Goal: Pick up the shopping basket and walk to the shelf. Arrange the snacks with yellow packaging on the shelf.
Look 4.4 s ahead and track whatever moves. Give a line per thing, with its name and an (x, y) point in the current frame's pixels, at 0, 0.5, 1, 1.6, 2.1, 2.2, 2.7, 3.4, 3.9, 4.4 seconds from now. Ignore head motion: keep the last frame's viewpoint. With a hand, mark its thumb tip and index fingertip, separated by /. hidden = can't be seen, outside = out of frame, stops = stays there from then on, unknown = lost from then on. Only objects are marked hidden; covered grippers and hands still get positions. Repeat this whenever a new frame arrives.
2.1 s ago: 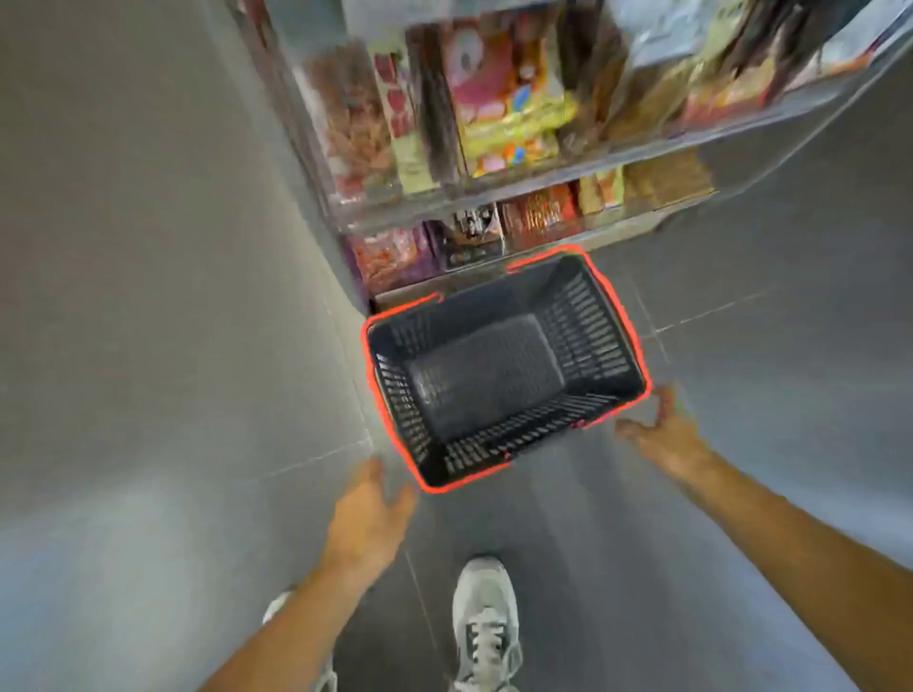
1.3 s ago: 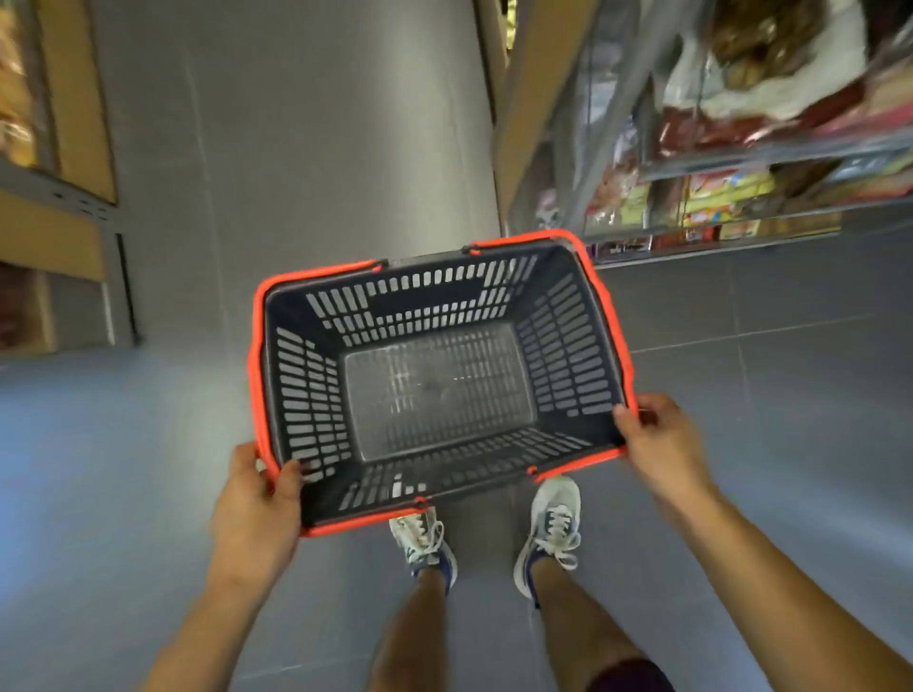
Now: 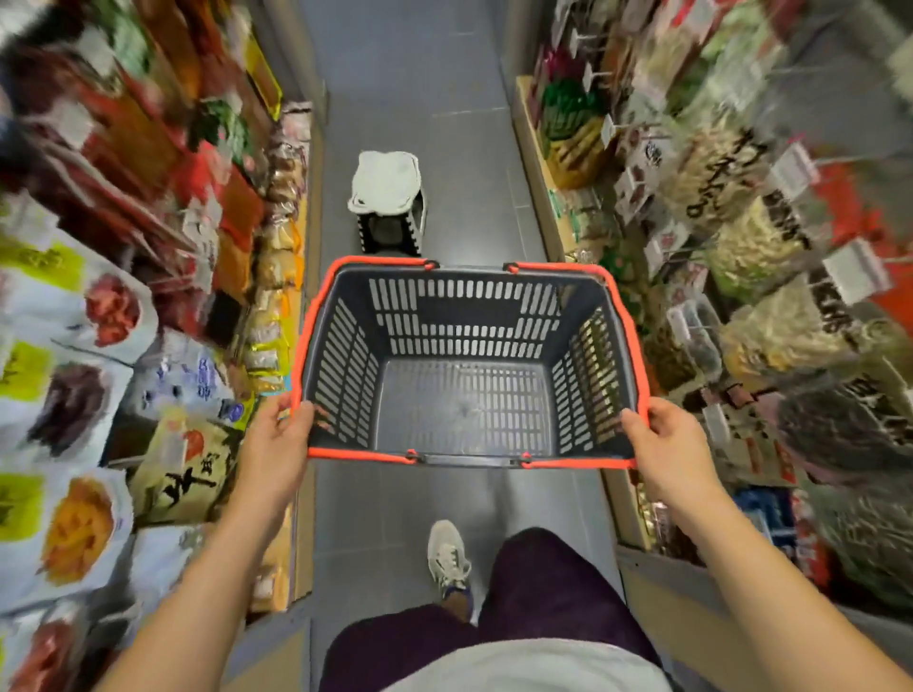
black shopping basket with orange handles: (468, 368) (456, 85) outside outside outside outside (477, 60) (471, 54) (490, 39) (490, 39)
left hand: (309, 403)/(313, 396) (334, 141)/(332, 125) outside outside outside (435, 19)/(433, 19) (457, 91)/(458, 87) (465, 99)/(467, 101) (491, 67)/(496, 72) (538, 106)/(544, 114)
right hand: (625, 407)/(613, 413) (572, 167)/(565, 160) outside outside (478, 13)/(480, 3) (474, 38)/(479, 33) (482, 112)/(483, 113) (490, 102)/(486, 107) (500, 87)/(506, 90) (553, 136)/(553, 135)

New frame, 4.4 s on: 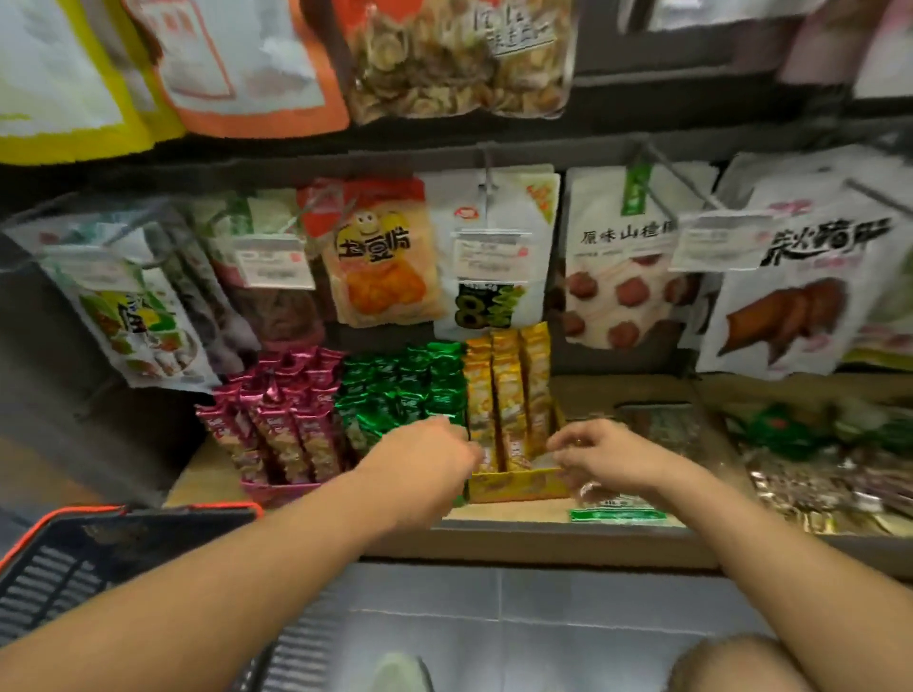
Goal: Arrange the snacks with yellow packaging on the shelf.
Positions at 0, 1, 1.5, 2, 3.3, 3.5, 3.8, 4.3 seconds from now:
long yellow snack pack: (538, 388) (569, 406) (595, 436) (567, 435) (538, 437) (543, 430) (598, 475) (579, 426)
left hand: (453, 465)/(471, 457) (596, 398)/(586, 358) (465, 343)/(492, 357) (500, 363)/(491, 354) (477, 346)/(476, 350) (580, 443)/(548, 406) (604, 412)/(577, 423) (536, 346)/(517, 352)
right hand: (551, 454)/(541, 453) (546, 459)/(550, 438) (622, 419)/(621, 481) (602, 503)/(586, 416) (598, 500)/(569, 441) (591, 520)/(579, 441) (617, 577)/(596, 492) (629, 519)/(611, 471)

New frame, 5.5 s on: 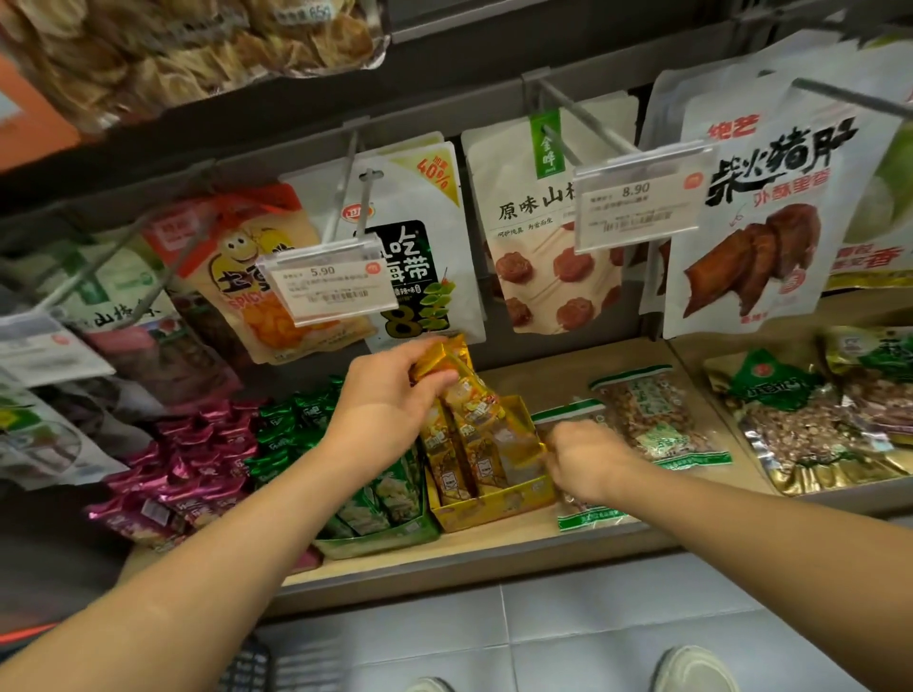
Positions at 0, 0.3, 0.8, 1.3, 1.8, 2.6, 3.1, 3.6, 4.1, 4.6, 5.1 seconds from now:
long yellow snack pack: (488, 411) (491, 380) stops
long yellow snack pack: (482, 459) (482, 459) (482, 459) (479, 437) (485, 489) (441, 654) outside (549, 489) (546, 498) (498, 583) (342, 606)
left hand: (453, 369)/(446, 335) (482, 351)/(478, 324) (495, 351)/(473, 305) (468, 402)/(474, 390) (342, 406)/(354, 384) (337, 495)/(384, 455) (512, 608)/(487, 590) outside/(512, 653) (406, 567)/(384, 605) (446, 618)/(473, 527) (411, 612)/(418, 509)
right hand: (537, 457)/(550, 461) (536, 475)/(529, 453) (532, 467)/(518, 437) (469, 476)/(476, 409) (478, 492)/(470, 506) outside/(402, 670) (414, 542)/(407, 471) (628, 314)/(590, 335) (644, 368)/(664, 360) (554, 464)/(532, 461) outside/(374, 577)

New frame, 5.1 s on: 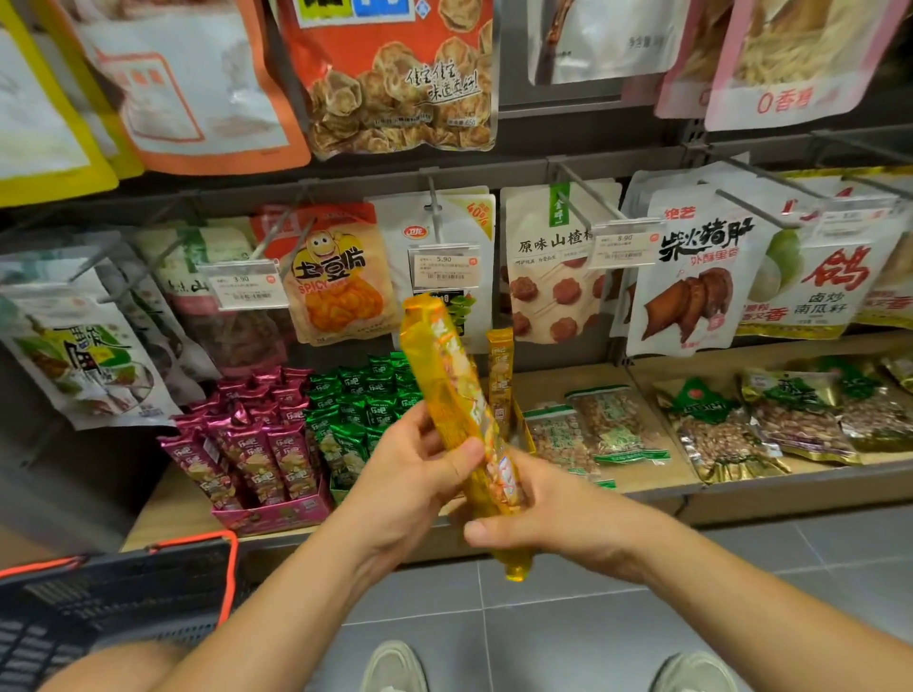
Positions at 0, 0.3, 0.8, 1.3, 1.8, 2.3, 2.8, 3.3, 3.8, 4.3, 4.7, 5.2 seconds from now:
long yellow snack pack: (465, 428) (469, 443) (456, 447) (503, 417) (510, 387) (522, 370) (507, 374) stops
long yellow snack pack: (480, 389) (480, 389) (480, 389) (480, 389) (480, 389) (480, 389) (480, 389) (500, 384) (528, 380) (559, 460) (523, 465) (485, 484)
left hand: (486, 455)/(482, 410) (413, 372)/(419, 359) (396, 391)/(405, 404) (471, 402)/(469, 368) (499, 368)/(497, 347) (497, 357)/(507, 326) (473, 380)/(472, 344) (480, 390)/(487, 363) (458, 382)/(469, 348) (404, 340)/(453, 341) (437, 352)/(450, 357) (524, 451)/(509, 450)
right hand: (458, 534)/(446, 457) (481, 543)/(485, 520) (476, 535)/(497, 487) (539, 475)/(559, 493) (521, 459)/(520, 432) (516, 454)/(520, 422) (500, 453)/(503, 411) (502, 444)/(507, 403) (481, 360)/(478, 438) (500, 422)/(486, 438) (486, 419)/(488, 441) (485, 389)/(470, 378)

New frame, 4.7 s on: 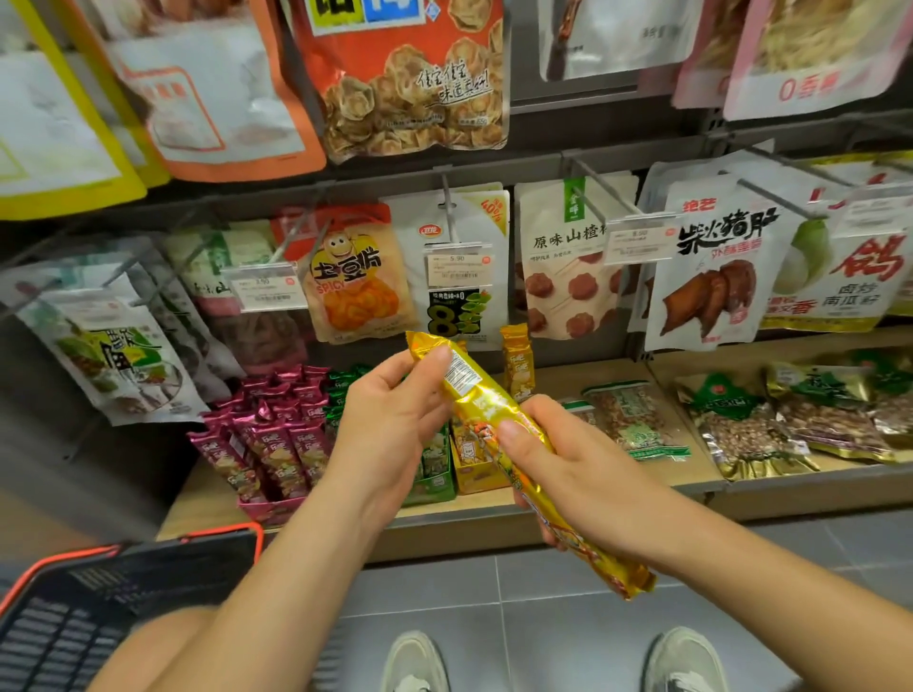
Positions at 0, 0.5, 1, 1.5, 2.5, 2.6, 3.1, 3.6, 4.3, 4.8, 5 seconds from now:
long yellow snack pack: (528, 464) (500, 480) (598, 404) (526, 404) (525, 460) (523, 450) (537, 451) (503, 417) (492, 423) (507, 396) (522, 407)
left hand: (451, 351)/(464, 355) (538, 448)/(523, 447) (560, 488)/(540, 445) (426, 383)/(440, 381) (525, 498)/(515, 491) (526, 454)/(514, 478) (560, 499)/(544, 447) (537, 422)/(496, 404) (449, 365)/(445, 366) (503, 374)/(495, 340) (528, 387)/(522, 364)
right hand: (499, 416)/(502, 438) (499, 387)/(483, 376) (658, 301)/(639, 305) (603, 392)/(584, 383) (571, 419)/(554, 384) (565, 393)/(549, 345) (572, 374)/(568, 327) (511, 402)/(455, 431) (543, 478)/(532, 478) (543, 441)/(551, 426) (534, 446)/(539, 435)

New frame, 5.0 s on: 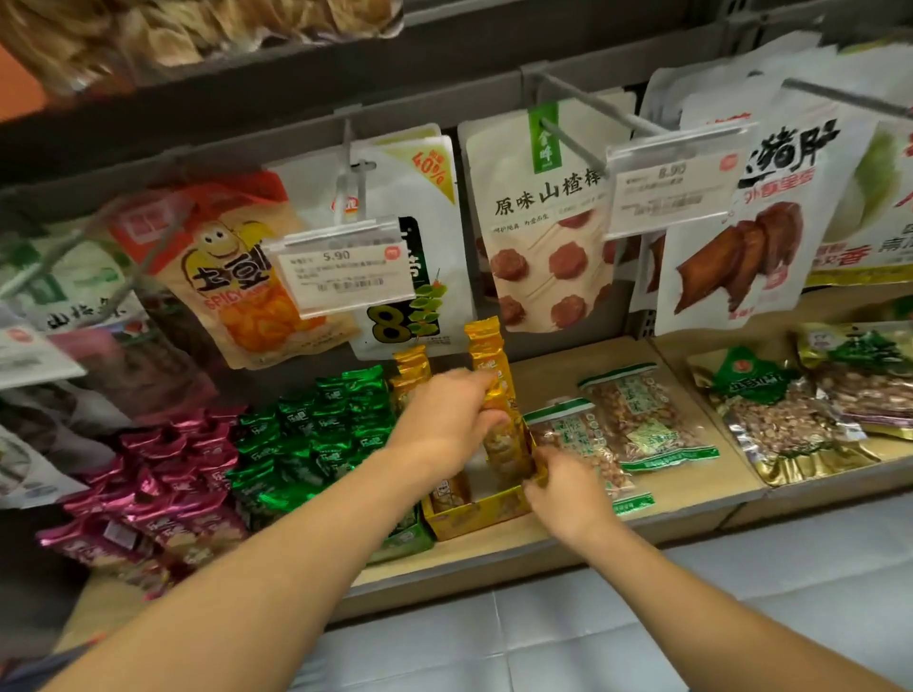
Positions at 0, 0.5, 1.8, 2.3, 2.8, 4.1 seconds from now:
long yellow snack pack: (502, 435) (518, 414) (494, 486) stops
long yellow snack pack: hidden hidden (446, 574) (506, 667) (414, 589) (420, 658)
left hand: (507, 409)/(496, 375) (473, 372)/(481, 345) (246, 411)/(278, 407) (222, 421)/(273, 458) (223, 431)/(264, 448) (351, 501)/(378, 429)
right hand: (524, 478)/(529, 458) (523, 469)/(514, 427) (406, 627)/(456, 600) outside/(479, 657) outside/(468, 594) (380, 638)/(388, 615)

